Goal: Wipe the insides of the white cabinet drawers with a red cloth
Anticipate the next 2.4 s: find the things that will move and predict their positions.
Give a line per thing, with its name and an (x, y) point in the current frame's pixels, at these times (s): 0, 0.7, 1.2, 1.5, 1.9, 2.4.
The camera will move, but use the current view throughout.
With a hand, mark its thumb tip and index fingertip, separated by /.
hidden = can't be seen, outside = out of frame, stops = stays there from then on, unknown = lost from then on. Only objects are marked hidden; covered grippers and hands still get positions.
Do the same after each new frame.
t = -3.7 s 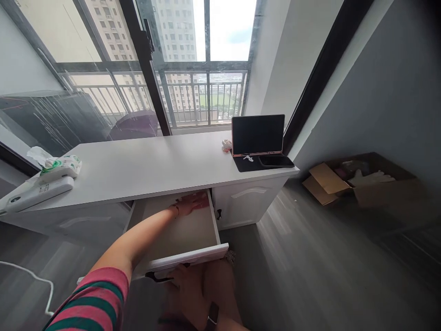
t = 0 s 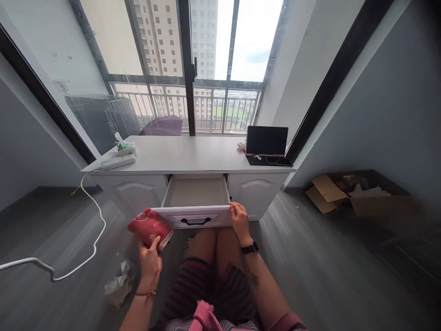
red cloth with white trim: hidden (200, 211) (219, 222) (200, 226) (164, 224) (210, 213)

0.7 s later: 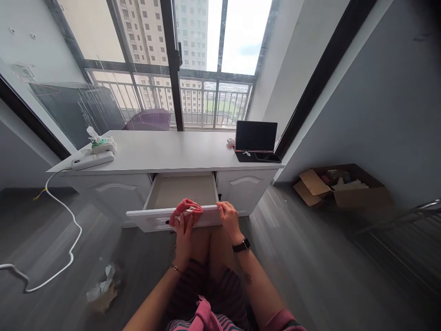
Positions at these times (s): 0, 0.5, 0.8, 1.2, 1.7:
red cloth with white trim: (186, 212) (207, 222) (188, 226) (147, 227) (197, 213)
left hand: (189, 229)/(191, 214) (203, 233)/(213, 225) (181, 239)/(193, 230) (145, 242)/(152, 227) (189, 230)/(202, 218)

